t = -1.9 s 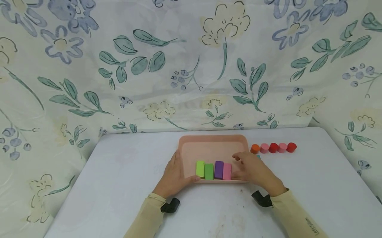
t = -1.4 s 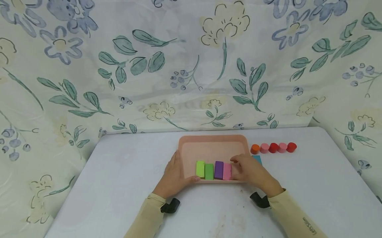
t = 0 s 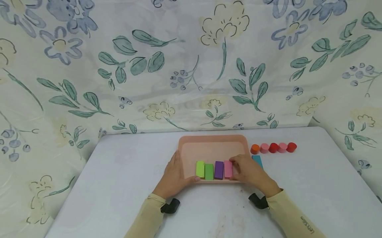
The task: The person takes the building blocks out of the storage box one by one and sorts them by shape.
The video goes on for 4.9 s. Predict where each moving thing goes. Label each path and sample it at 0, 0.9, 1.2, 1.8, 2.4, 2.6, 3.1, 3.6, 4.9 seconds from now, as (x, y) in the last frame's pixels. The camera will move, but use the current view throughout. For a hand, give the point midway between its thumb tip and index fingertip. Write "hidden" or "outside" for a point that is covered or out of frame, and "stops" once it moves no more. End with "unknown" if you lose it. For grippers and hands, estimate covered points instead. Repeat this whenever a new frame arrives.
pink rectangular block: (228, 169) (229, 169) (230, 167) (234, 164) (240, 161) (242, 160) (247, 160) (254, 158) (264, 159)
right hand: (220, 168) (219, 168) (220, 167) (225, 165) (230, 160) (232, 160) (237, 159) (243, 157) (253, 158)

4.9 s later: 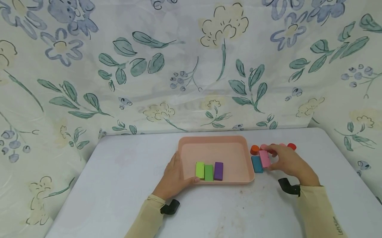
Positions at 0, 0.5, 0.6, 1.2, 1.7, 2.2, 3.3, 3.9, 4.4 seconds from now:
right hand: (253, 158) (256, 161) (255, 162) (255, 164) (252, 157) (244, 155) (217, 160) (210, 167) (210, 169)

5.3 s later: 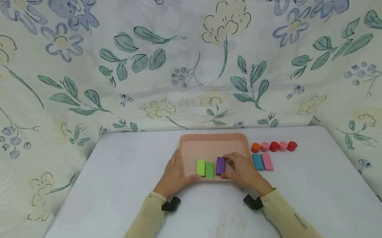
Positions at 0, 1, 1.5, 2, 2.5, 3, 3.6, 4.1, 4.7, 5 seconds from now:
purple rectangular block: (221, 166) (225, 161) (230, 158) (236, 156) (242, 156) (250, 155) (258, 156) (269, 158) (275, 159) (276, 159)
right hand: (211, 166) (216, 162) (221, 159) (227, 156) (233, 154) (240, 155) (248, 154) (258, 158) (264, 159) (265, 160)

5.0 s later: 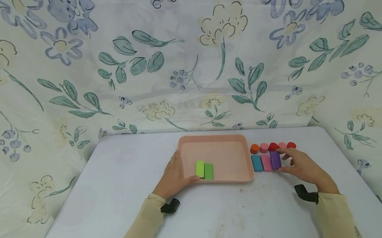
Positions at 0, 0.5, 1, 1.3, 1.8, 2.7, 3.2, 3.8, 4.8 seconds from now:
right hand: (264, 160) (267, 161) (266, 162) (265, 162) (266, 162) (259, 151) (246, 154) (230, 160) (205, 166)

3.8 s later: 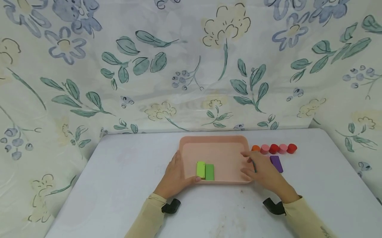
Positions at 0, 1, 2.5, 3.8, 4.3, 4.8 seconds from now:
green rectangular block: (209, 172) (209, 172) (209, 170) (215, 167) (221, 166) (231, 166)
right hand: (231, 161) (206, 166) (199, 169) (205, 168) (210, 167) (219, 166)

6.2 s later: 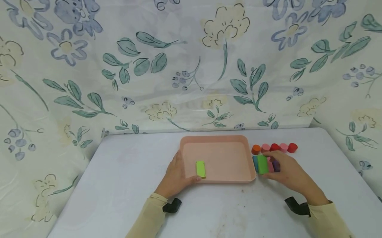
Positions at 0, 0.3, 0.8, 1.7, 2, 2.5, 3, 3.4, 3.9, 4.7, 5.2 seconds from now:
green rectangular block: (263, 164) (268, 163) (272, 162) (285, 160) stops
right hand: (251, 164) (255, 163) (261, 164) (273, 161) (276, 161) (275, 162) (277, 162) (277, 163) (277, 162) (263, 158) (248, 157)

